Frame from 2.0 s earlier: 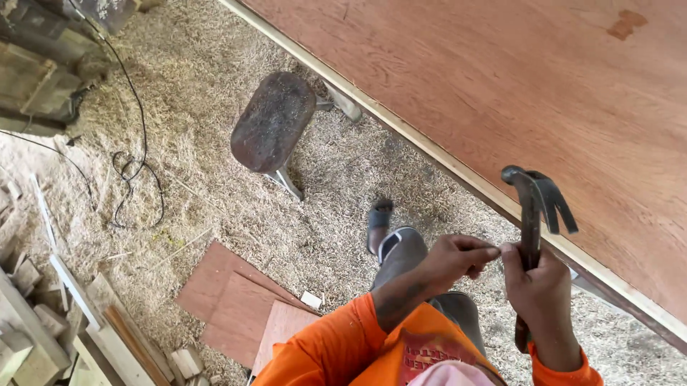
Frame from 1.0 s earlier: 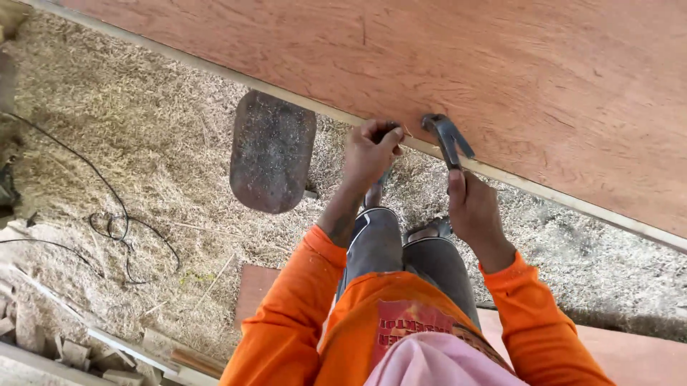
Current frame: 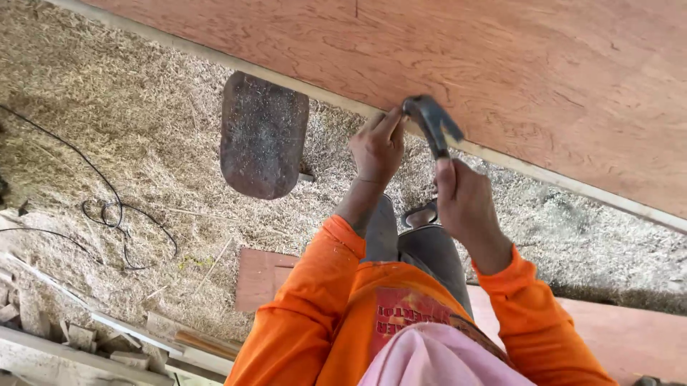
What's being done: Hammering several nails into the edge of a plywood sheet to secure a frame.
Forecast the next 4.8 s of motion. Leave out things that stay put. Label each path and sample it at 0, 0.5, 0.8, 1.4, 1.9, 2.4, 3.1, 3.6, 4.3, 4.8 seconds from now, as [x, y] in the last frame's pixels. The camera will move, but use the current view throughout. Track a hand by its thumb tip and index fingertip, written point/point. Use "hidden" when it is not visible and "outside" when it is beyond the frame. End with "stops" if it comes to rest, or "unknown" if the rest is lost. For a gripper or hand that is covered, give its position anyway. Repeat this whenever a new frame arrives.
steel claw hammer with dark handle: [436, 139] [459, 147] [465, 149] [485, 169] [428, 145] [447, 142] [467, 209] [539, 298] [619, 329] [624, 215]
small metal nail: [408, 116] [411, 118] [441, 136] hidden hidden hidden hidden hidden hidden hidden
left hand: [401, 118]/[401, 109] [415, 124]/[410, 123] [408, 155]/[405, 152] [372, 101]/[363, 128] [372, 103]/[367, 122] [371, 102]/[367, 126] [400, 182]/[413, 181] [515, 281]/[531, 283] [580, 356]/[575, 340] [523, 216]/[520, 219]
right hand: [441, 168]/[441, 188] [462, 173]/[447, 194] [473, 174]/[453, 193] [486, 194]/[458, 191] [427, 182]/[426, 184] [440, 171]/[430, 189] [439, 236]/[452, 239] [538, 322]/[547, 309] [588, 346]/[584, 346] [615, 240]/[588, 252]

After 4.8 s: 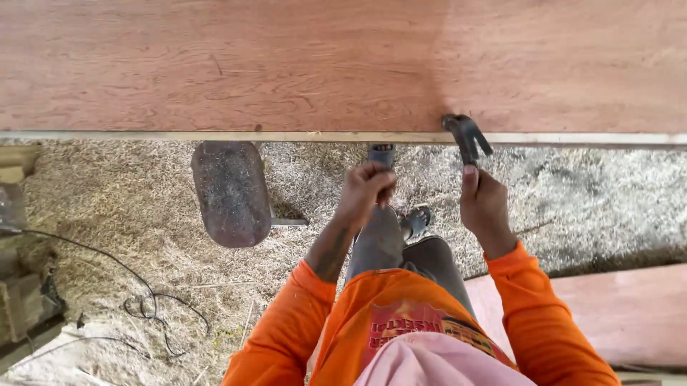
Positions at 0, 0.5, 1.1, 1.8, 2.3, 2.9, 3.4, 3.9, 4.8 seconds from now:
steel claw hammer with dark handle: [468, 150] [463, 156] [453, 162] [498, 174] [437, 156] [443, 152] [442, 150] [473, 193] [521, 214]
left hand: [391, 181]/[393, 185] [414, 131]/[412, 127] [413, 136]/[414, 131] [402, 152]/[389, 130] [392, 150]/[386, 136] [310, 135]/[308, 133] [366, 180]/[366, 176] [404, 186]/[404, 181] [471, 224]/[475, 224]
right hand: [467, 173]/[465, 193] [465, 174]/[465, 197] [457, 181]/[449, 203] [482, 202]/[467, 204] [445, 194]/[444, 192] [447, 164]/[448, 184] [447, 171]/[449, 193] [464, 204]/[459, 226] [494, 232]/[494, 236]

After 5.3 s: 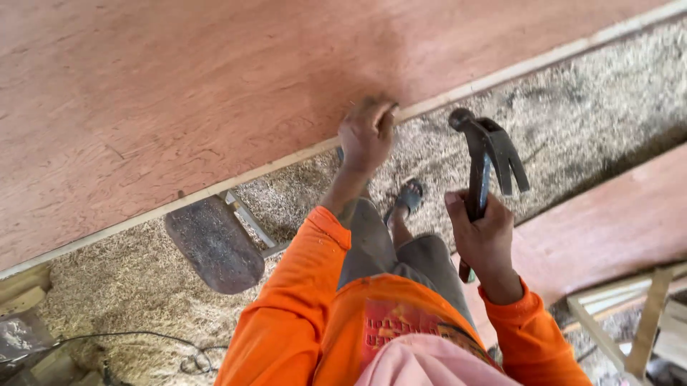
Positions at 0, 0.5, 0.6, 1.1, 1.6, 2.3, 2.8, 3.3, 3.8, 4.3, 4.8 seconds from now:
steel claw hammer with dark handle: [479, 172] [466, 160] [459, 151] [474, 138] [415, 133] [418, 116] [361, 189] [308, 178] [272, 171] [250, 180] [262, 183]
left hand: [390, 106]/[394, 106] [391, 106]/[393, 99] [393, 107]/[394, 101] [371, 112]/[370, 88] [359, 199]/[363, 189] [338, 176]/[350, 171] [346, 203]/[354, 201] [298, 211]/[307, 210] [237, 176]/[236, 177] [241, 166]/[237, 168] [227, 185]/[218, 172]
right hand: [452, 197]/[455, 202] [470, 189]/[449, 195] [461, 177]/[444, 186] [463, 173]/[447, 177] [428, 180]/[433, 170] [423, 144]/[427, 165] [345, 218]/[351, 214] [303, 211]/[311, 212] [269, 204]/[283, 204] [249, 203]/[272, 212] [257, 209]/[268, 210]

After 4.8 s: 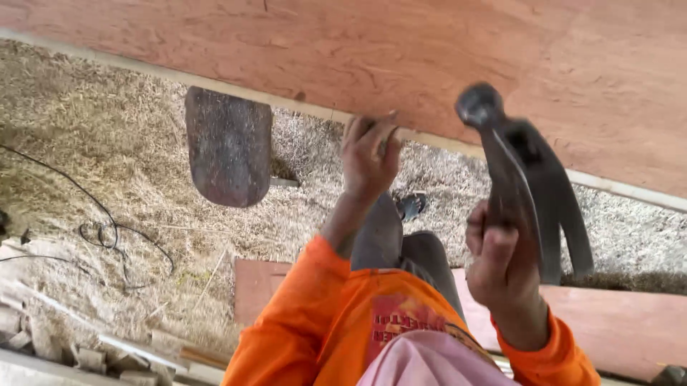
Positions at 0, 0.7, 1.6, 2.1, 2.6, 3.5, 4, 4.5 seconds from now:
steel claw hammer with dark handle: [508, 184] [472, 151] [359, 101] [222, 33] [208, 35] [55, 20] [62, 13] [41, 19]
left hand: [391, 133]/[394, 115] [309, 132]/[316, 125] [142, 64]/[141, 59] [128, 55]/[127, 53] [71, 44]/[69, 42] [65, 51]/[60, 44] [40, 25]/[80, 49] [41, 23]/[82, 53]
right hand: [495, 211]/[469, 206] [455, 182]/[451, 199] [368, 123]/[379, 149] [233, 52]/[269, 69] [212, 46]/[256, 70] [62, 32]/[120, 57] [70, 38]/[130, 62] [49, 38]/[113, 59]

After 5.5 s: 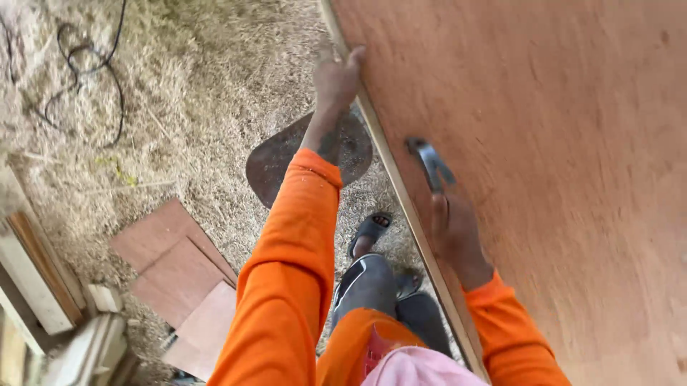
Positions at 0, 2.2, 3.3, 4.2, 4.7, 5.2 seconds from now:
steel claw hammer with dark handle: [433, 177] hidden outside outside outside outside
left hand: [360, 50]/[336, 48] [515, 142]/[518, 143] outside outside outside outside

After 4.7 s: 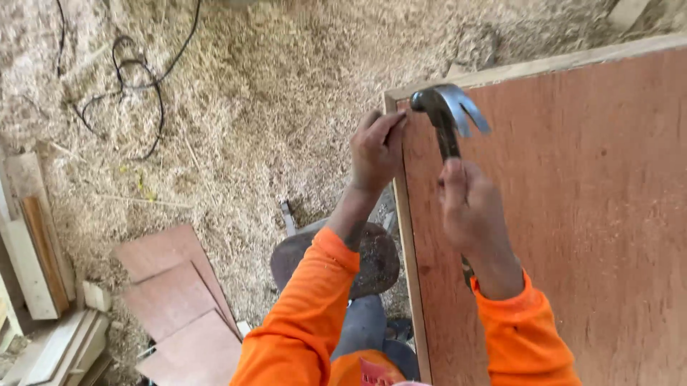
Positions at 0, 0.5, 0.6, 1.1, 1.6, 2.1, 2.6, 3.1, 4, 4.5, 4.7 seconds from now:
steel claw hammer with dark handle: [448, 137] [490, 144] [445, 131] [486, 129] [438, 138] [464, 122] [439, 132] [510, 195] [513, 193] [469, 114] [477, 123]
left hand: [406, 114]/[405, 106] [419, 147]/[410, 159] [418, 149]/[410, 160] [417, 148]/[408, 159] [417, 145]/[408, 164] [416, 147]/[405, 159] [412, 146]/[402, 164] [382, 141]/[392, 126] [426, 89]/[423, 87] stops
right hand: [457, 157]/[447, 181] [481, 196]/[471, 193] [445, 180]/[447, 184] [452, 181]/[442, 187] [467, 176]/[454, 181] [447, 163]/[441, 181] [448, 158]/[448, 176] [511, 220]/[495, 240] [515, 216]/[498, 238] [474, 138]/[466, 165] [479, 151]/[469, 172]

